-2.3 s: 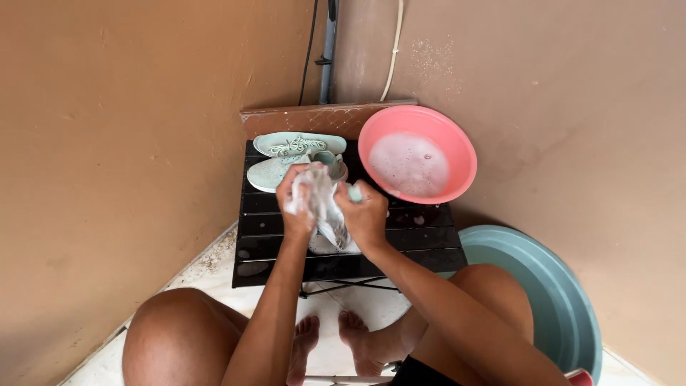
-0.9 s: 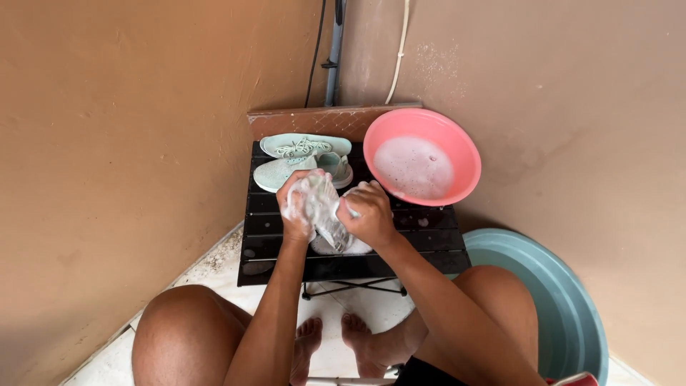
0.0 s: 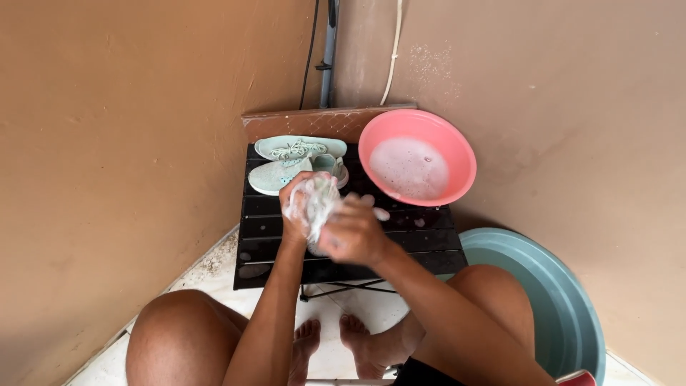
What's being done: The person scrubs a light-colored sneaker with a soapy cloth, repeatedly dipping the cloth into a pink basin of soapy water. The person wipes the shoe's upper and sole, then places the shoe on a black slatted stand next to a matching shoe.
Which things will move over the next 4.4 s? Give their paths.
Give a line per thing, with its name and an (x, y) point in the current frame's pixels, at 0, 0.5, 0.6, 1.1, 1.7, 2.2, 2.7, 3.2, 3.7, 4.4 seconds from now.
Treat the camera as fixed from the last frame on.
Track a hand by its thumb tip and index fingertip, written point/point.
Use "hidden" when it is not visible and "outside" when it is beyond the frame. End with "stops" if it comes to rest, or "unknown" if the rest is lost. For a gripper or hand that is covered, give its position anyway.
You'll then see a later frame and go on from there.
light-colored soapy sneaker: (320, 206) (333, 218) (326, 204) (330, 216) (347, 210) (349, 211) (344, 204) (350, 215) (343, 202) (337, 214)
mint green scrub brush: (331, 227) (352, 193) (351, 194) (343, 201) (370, 184) (374, 184) (373, 184) (372, 184) (366, 194) (360, 206)
left hand: (311, 186)/(331, 181) (328, 181)/(343, 179) (331, 177)/(344, 177) (332, 186)/(344, 187) (359, 218)/(357, 163) (366, 218)/(368, 170) (363, 221)/(366, 174) (364, 224)/(366, 176) (359, 231)/(369, 174) (324, 183)/(348, 181)
right hand: (320, 223)/(331, 237) (335, 196)/(344, 210) (321, 215)/(333, 229) (328, 207)/(339, 224) (365, 175)/(373, 195) (367, 177)/(373, 195) (341, 206)/(347, 221) (367, 173)/(373, 192) (336, 199)/(350, 214) (365, 184)/(365, 209)

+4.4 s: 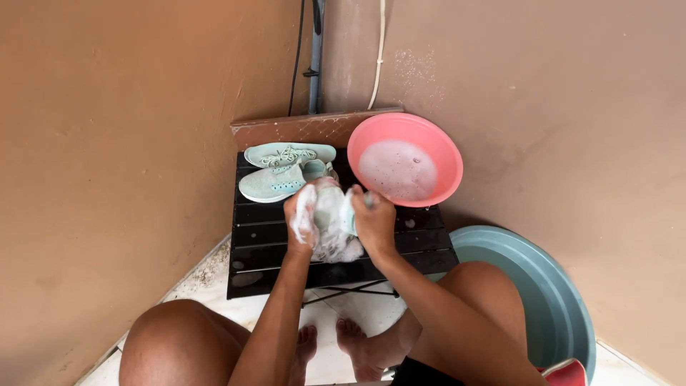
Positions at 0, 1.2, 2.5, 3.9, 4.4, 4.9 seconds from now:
left hand: (315, 190)/(339, 187) (300, 195)/(322, 185) (324, 182)/(327, 172) (317, 189)/(315, 183) (304, 188)/(310, 184) (323, 190)/(321, 190)
right hand: (355, 190)/(357, 214) (359, 190)/(351, 202) (355, 191)/(350, 212) (363, 189)/(360, 214) (356, 198)/(355, 224) (359, 194)/(359, 220)

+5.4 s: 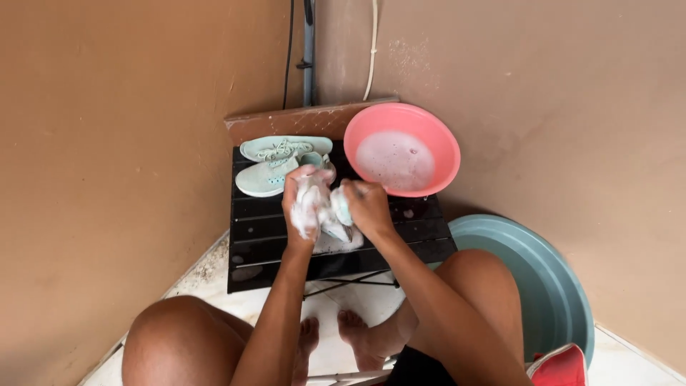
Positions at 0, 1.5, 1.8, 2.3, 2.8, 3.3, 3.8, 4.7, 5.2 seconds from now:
light-colored soapy sneaker: (324, 209) (306, 210) (301, 201) (304, 201) (302, 201) (310, 213) (314, 210) (306, 202) (298, 203)
mint green scrub brush: (342, 205) (333, 208) (321, 216) (315, 230) (313, 227) (335, 203) (337, 195) (331, 216) (321, 222)
left hand: (313, 185)/(317, 167) (287, 174)/(298, 170) (289, 172)/(300, 167) (291, 179)/(300, 178) (283, 178)/(293, 182) (295, 181)/(308, 190) (306, 181)/(308, 174) (290, 182)/(299, 170) (282, 184)/(287, 172)
right hand: (344, 188)/(343, 203) (317, 202)/(336, 216) (306, 217)/(325, 230) (305, 225)/(320, 236) (311, 220)/(323, 233) (326, 196)/(332, 209) (336, 183)/(344, 200) (350, 206)/(344, 207) (346, 208)/(339, 209)

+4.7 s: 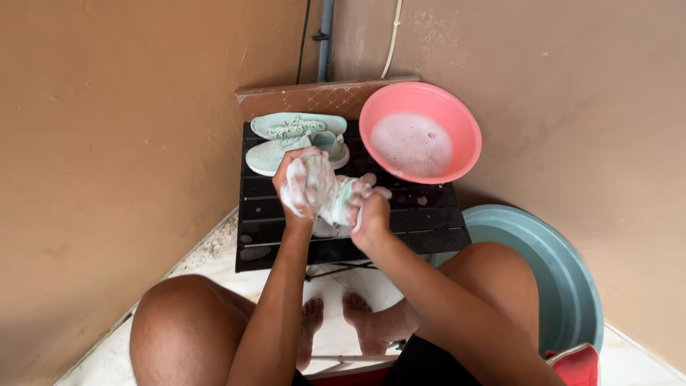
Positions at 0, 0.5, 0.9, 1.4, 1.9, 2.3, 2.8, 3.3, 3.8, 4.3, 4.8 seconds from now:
mint green scrub brush: (343, 200) (332, 206) (322, 213) (347, 184) (343, 197) (335, 205) (348, 189) (344, 191) (337, 209) (345, 198) (337, 216)
left hand: (303, 164)/(313, 152) (295, 165)/(300, 152) (295, 165)/(295, 148) (312, 188)/(323, 163) (322, 181)/(326, 159) (327, 169)/(327, 155) (334, 168)/(336, 155) (333, 162)/(332, 155) (320, 160)/(324, 155) (321, 161)/(326, 157) (322, 163)/(326, 160)
right hand: (363, 191)/(357, 191) (359, 193)/(351, 193) (346, 192)/(344, 200) (380, 181)/(364, 180) (368, 176)/(360, 180) (372, 186)/(353, 186) (371, 178)/(361, 176) (369, 175)/(358, 177) (360, 194)/(351, 199) (368, 183)/(357, 186) (362, 199)/(353, 205)

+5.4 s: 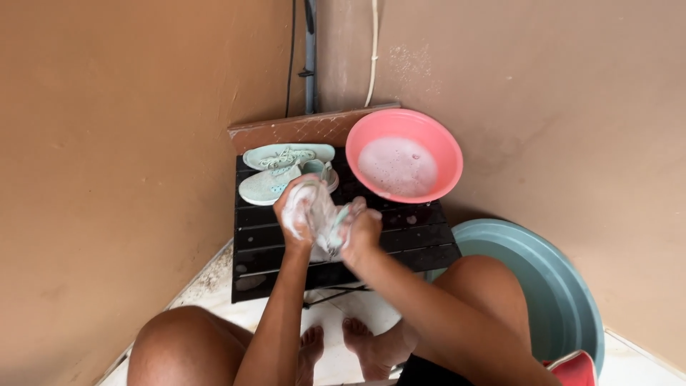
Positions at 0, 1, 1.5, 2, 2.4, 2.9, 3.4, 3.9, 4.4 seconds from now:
light-colored soapy sneaker: (318, 214) (320, 213) (320, 215) (307, 212) (302, 208) (303, 211) stops
mint green scrub brush: (340, 223) (341, 210) (339, 230) (325, 222) (318, 229) (321, 221) (315, 237) (332, 217) (323, 231)
left hand: (316, 188)/(318, 184) (314, 189)/(320, 185) (309, 191)/(317, 183) (301, 191)/(311, 183) (290, 190)/(301, 183) (287, 191)/(301, 188) (296, 191)/(309, 184) (295, 192)/(313, 189) (292, 193)/(307, 193)
right hand: (362, 209)/(352, 211) (361, 195)/(352, 199) (340, 223)/(335, 231) (332, 211)/(334, 225) (322, 221)/(335, 240) (311, 228)/(329, 235) (314, 228)/(327, 239) (322, 216)/(332, 226) (317, 227)/(328, 238)

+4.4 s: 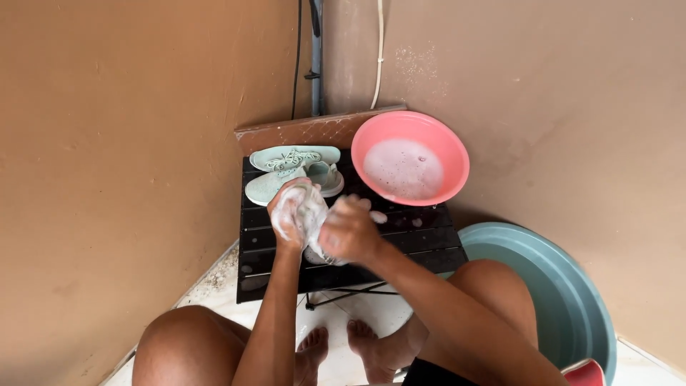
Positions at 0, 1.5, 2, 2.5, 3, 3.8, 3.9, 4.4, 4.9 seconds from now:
light-colored soapy sneaker: (311, 218) (314, 222) (308, 213) (311, 219) (318, 211) (327, 213) (325, 213) (336, 227) (332, 223)
mint green scrub brush: (327, 234) (333, 226) (310, 254) (307, 267) (315, 245) (335, 220) (338, 217) (351, 202) hidden
left hand: (296, 195)/(312, 195) (299, 196)/(317, 201) (299, 195)/(316, 195) (303, 198)/(321, 202) (322, 201)/(330, 195) (332, 207)/(337, 203) (331, 204)/(337, 202) (331, 196)/(343, 205) (337, 195)/(352, 194)
right hand: (321, 229)/(332, 240) (327, 222)/(336, 236) (307, 247)/(319, 258) (306, 260)/(318, 270) (312, 247)/(326, 259) (308, 256)/(324, 256) (315, 244)/(329, 242) (338, 220)/(350, 226) (331, 222)/(347, 230)

